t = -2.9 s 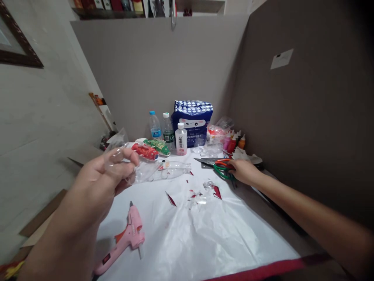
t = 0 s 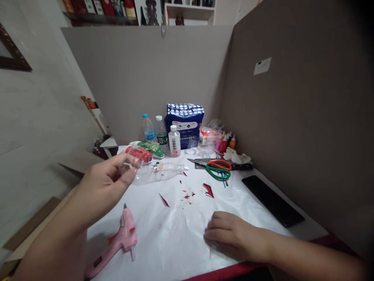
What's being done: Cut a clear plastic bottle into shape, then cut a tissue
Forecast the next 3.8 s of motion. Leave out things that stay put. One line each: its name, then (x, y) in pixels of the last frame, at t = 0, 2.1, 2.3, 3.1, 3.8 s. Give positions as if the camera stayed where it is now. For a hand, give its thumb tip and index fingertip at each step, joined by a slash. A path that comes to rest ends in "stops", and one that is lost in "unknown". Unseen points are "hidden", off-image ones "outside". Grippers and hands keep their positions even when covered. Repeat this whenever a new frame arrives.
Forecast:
clear plastic ring cut from a bottle: (130, 165) (118, 151) (120, 152) (131, 154) (102, 150)
left hand: (135, 172)/(136, 170) (123, 156)/(124, 157) (122, 156)/(122, 158) (133, 159)/(132, 163) (103, 152)/(104, 159)
right hand: (215, 239)/(203, 238) (187, 227)/(176, 207) (164, 213)/(159, 189) (245, 263)/(226, 236) (120, 213)/(111, 207)

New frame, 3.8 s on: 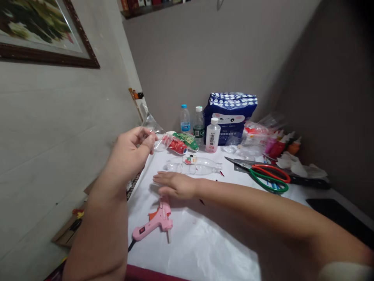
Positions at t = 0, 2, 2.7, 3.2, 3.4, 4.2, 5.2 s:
clear plastic ring cut from a bottle: (154, 134) (187, 151) (225, 185) (225, 185) (228, 190) (233, 201) (242, 192)
left hand: (156, 136)/(155, 143) (191, 155)/(190, 159) (224, 185)/(209, 202) (218, 169)/(210, 184) (219, 173)/(214, 185) (230, 195)/(217, 211) (224, 181)/(212, 202)
right hand: (161, 194)/(153, 186) outside (242, 202)/(240, 209) (243, 201)/(236, 185) (240, 203)/(226, 175) (244, 191)/(229, 185) (255, 181)/(244, 183)

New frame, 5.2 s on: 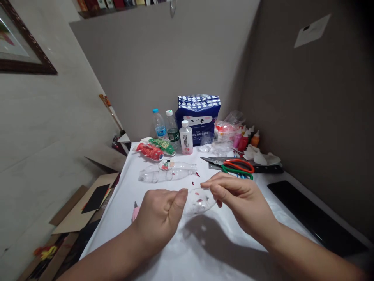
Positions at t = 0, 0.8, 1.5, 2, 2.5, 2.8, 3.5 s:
clear plastic ring cut from a bottle: (199, 201) (190, 208) (190, 205) (192, 200) (195, 204) (195, 219) (195, 201)
left hand: (182, 192)/(171, 218) (170, 192)/(170, 217) (169, 192)/(171, 216) (176, 177)/(172, 213) (193, 195)/(190, 210) (194, 205)/(183, 222) (192, 195)/(177, 211)
right hand: (209, 186)/(201, 190) (208, 189)/(197, 194) (209, 186)/(196, 189) (204, 183)/(202, 200) (203, 193)/(198, 190) (208, 228)/(205, 233) (202, 206)/(194, 186)

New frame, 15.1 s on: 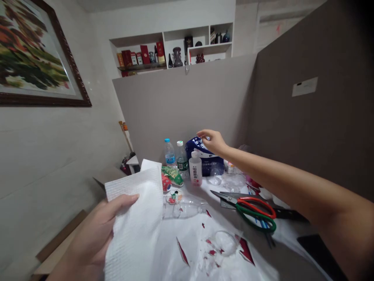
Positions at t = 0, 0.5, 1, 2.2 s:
white tissue sheet: (137, 222) outside outside outside
blue patterned tissue pack: (205, 157) (209, 164) stops
left hand: (144, 200)/(147, 197) (151, 240)/(163, 217) outside outside
right hand: (194, 142)/(192, 137) (180, 258)/(186, 260) outside outside

